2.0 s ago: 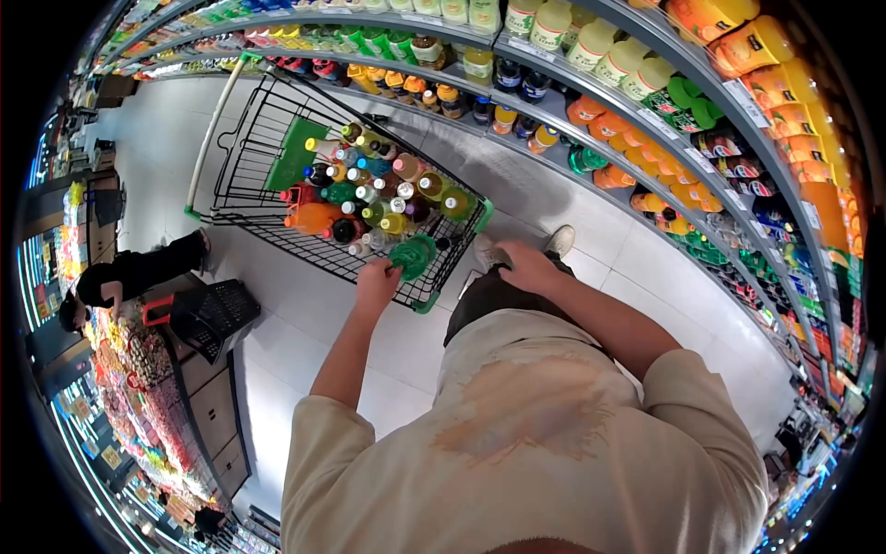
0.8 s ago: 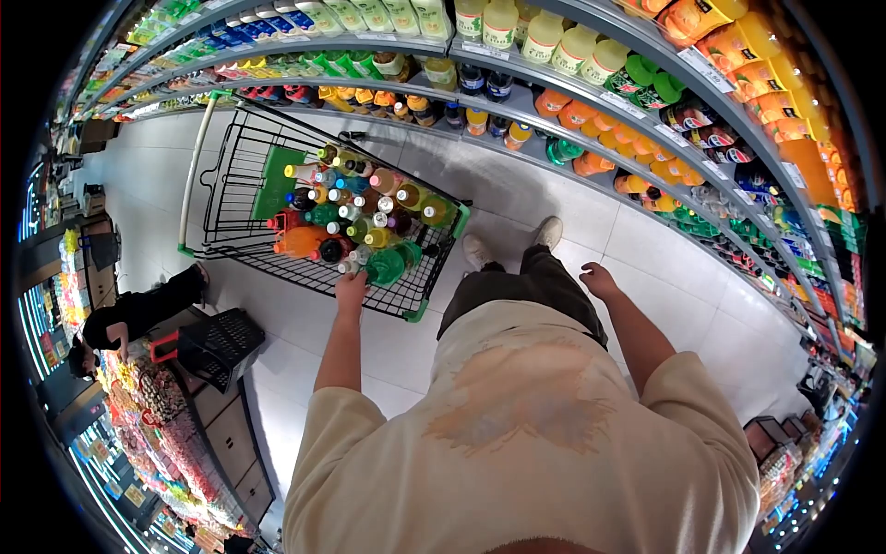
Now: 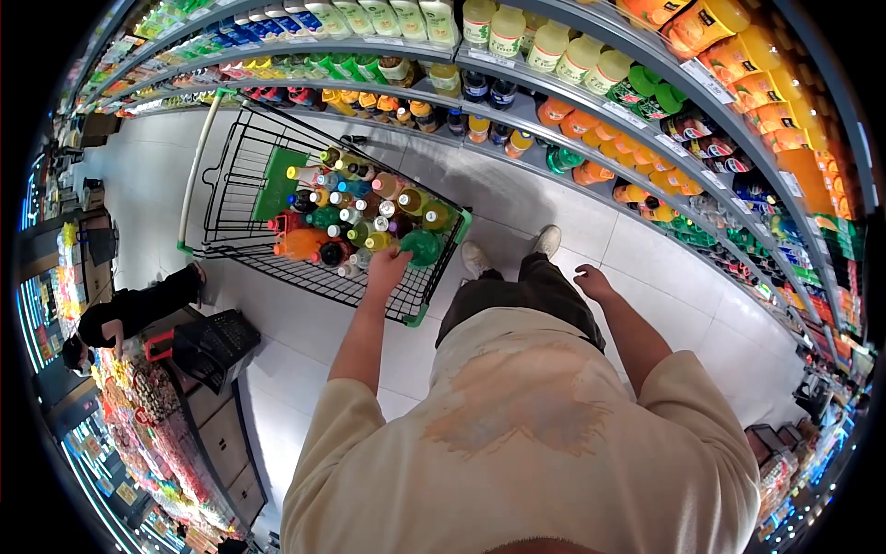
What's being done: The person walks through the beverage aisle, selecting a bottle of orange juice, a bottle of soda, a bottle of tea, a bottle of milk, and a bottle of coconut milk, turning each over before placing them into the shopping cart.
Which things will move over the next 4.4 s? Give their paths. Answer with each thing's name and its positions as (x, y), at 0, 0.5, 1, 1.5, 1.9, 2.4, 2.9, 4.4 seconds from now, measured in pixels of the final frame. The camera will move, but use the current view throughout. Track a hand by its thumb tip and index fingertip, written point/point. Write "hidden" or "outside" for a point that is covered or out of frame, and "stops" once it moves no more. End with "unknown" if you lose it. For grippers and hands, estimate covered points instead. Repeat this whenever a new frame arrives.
left hand: (408, 255)/(403, 264) (390, 246)/(389, 250) (423, 276)/(417, 277) (439, 293)/(435, 288) (449, 289)/(439, 287) (503, 304)/(496, 289) (615, 313)/(608, 308) (841, 332)/(845, 330)
right hand: (574, 279)/(576, 270) (573, 285)/(576, 276) (582, 280)/(584, 271) (600, 301)/(603, 293) (618, 320)/(621, 311) (645, 372)/(644, 368) (638, 418)/(633, 420) (737, 396)/(734, 394)

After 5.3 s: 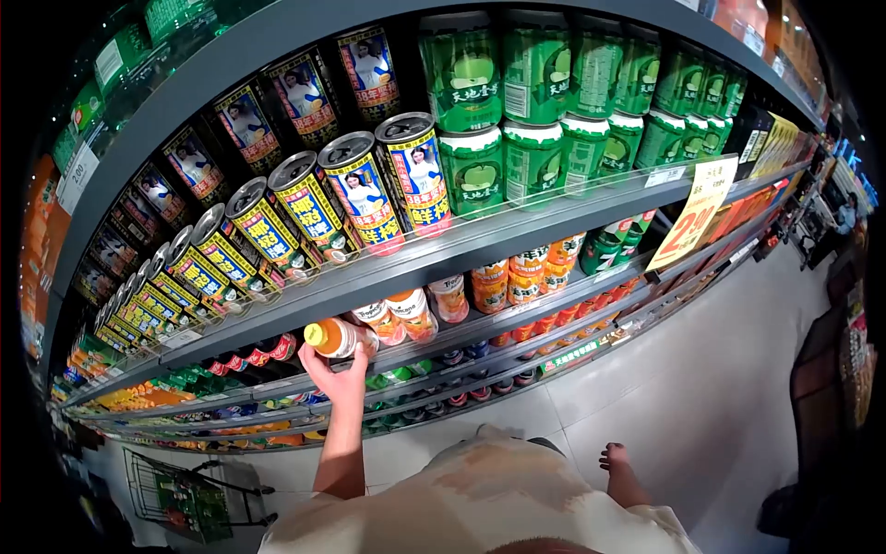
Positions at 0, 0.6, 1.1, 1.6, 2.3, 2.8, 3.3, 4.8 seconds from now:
Tropicana juice bottle with yellow cap: (341, 338) (500, 366) (581, 344) (584, 347) (580, 346) (574, 343) (546, 339) (550, 332)
left hand: (359, 346)/(313, 336) (521, 370)/(464, 342) (591, 347)/(563, 326) (600, 357)/(564, 332) (598, 364)/(556, 333) (598, 369)/(553, 328) (564, 337)/(563, 316) (553, 327)/(554, 312)
right hand: (608, 447)/(606, 446) (560, 391)/(521, 377) (625, 361)/(582, 380) (628, 363)/(584, 390) (623, 357)/(587, 389) (617, 359)/(573, 382) (575, 387)/(551, 377) (608, 356)/(554, 363)

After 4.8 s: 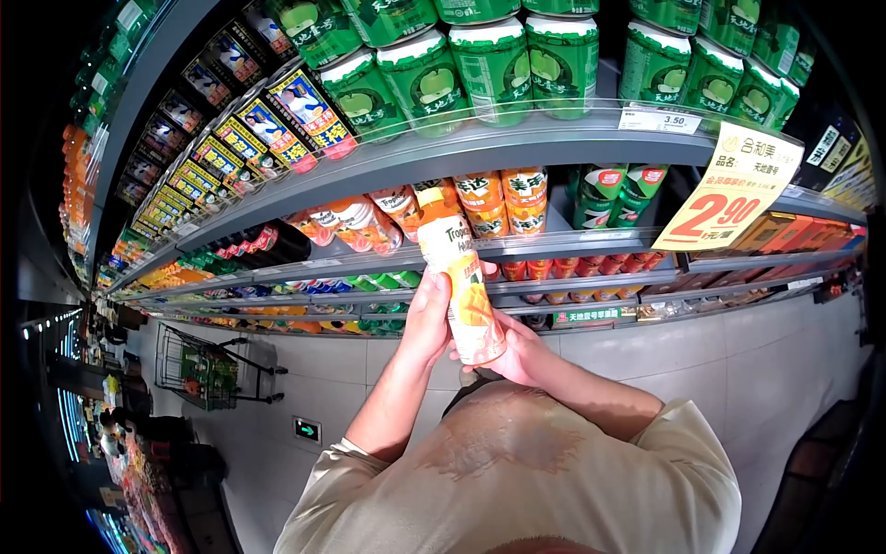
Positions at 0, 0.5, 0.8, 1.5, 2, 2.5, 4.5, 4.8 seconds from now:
Tropicana juice bottle with yellow cap: (460, 277) (469, 277) (471, 286) (468, 298) (424, 310) (304, 347) (162, 328) (165, 336)
left hand: (438, 270)/(469, 256) (446, 277)/(473, 251) (475, 301)/(439, 264) (474, 300)/(458, 271) (427, 315)/(409, 285) (302, 358)/(285, 333) (245, 414)/(250, 416) (179, 357)/(185, 354)
right hand: (515, 329)/(466, 312) (496, 343)/(484, 299) (523, 302)/(492, 298) (497, 321)/(474, 345) (470, 317)/(433, 348) (335, 341)/(320, 377) (165, 335)/(164, 341) (167, 340)/(166, 346)

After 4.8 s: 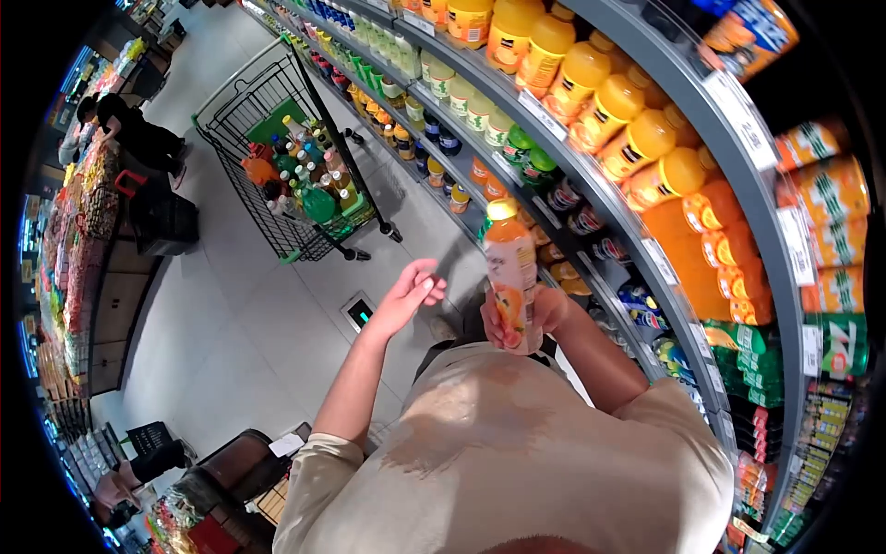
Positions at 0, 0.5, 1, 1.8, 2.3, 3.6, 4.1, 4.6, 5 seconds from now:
Tropicana juice bottle with yellow cap: (512, 277) (409, 157) (289, 133) (281, 205) (292, 217) hidden hidden hidden hidden
left hand: (429, 278)/(437, 268) (377, 181)/(380, 173) (286, 159)/(275, 158) (285, 215)/(276, 219) (298, 224)/(290, 229) (332, 235)/(325, 234) (349, 215)/(344, 214) (363, 205)/(356, 204) (356, 210)/(351, 206)
right hand: (548, 330)/(510, 323) (449, 193)/(443, 177) (432, 167)/(427, 158) (459, 221)/(461, 222) (449, 264)/(453, 262) (496, 356)/(490, 359) (552, 312)/(555, 304) (606, 295)/(617, 292) (591, 292)/(603, 287)

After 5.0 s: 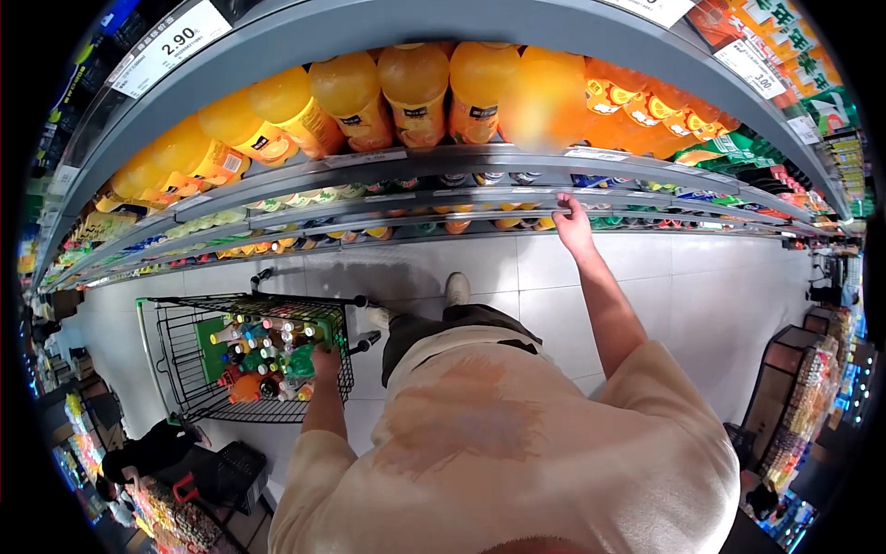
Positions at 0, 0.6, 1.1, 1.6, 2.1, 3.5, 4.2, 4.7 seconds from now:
left hand: (331, 345)/(324, 346) (333, 384)/(333, 383) (314, 409)/(319, 408) (310, 412)/(313, 411) (313, 405)/(317, 403) (332, 433)/(332, 422) (332, 415)/(331, 408) (331, 409)/(329, 402)
right hand: (555, 213)/(558, 196) (519, 332)/(516, 336) (458, 337)/(457, 329) (469, 362)/(472, 363) (441, 356)/(442, 347) (457, 348)/(459, 345) unknown

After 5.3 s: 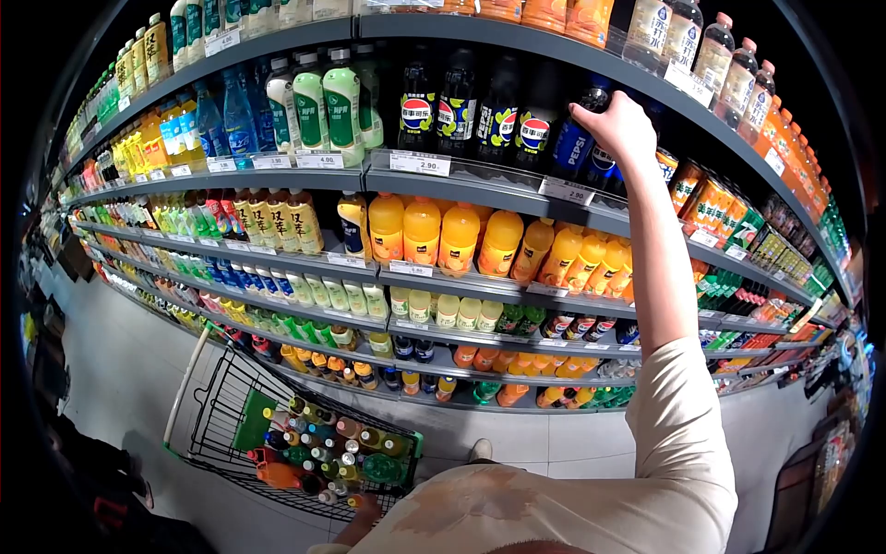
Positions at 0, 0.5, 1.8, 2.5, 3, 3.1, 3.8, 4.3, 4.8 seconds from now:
Pepsi bottle with blue label and cap: (579, 133) (586, 139) (493, 400) (454, 372) (470, 380) (472, 382) (455, 383) (450, 390) (451, 395)
left hand: (375, 516)/(372, 511) (383, 505)/(378, 499) (506, 439)/(507, 427) (455, 399)/(458, 375) (476, 393)/(473, 373) (474, 401)/(470, 378) (475, 403)/(463, 380) (429, 377)/(457, 380) (421, 378)/(459, 382)
right hand: (578, 108)/(612, 113) (585, 132)/(614, 123) (516, 366)/(467, 378) (497, 426)/(464, 406) (509, 411)/(461, 429) (510, 411)/(466, 429) (466, 437)/(480, 398) (460, 445)/(468, 424) (479, 429)/(454, 422)

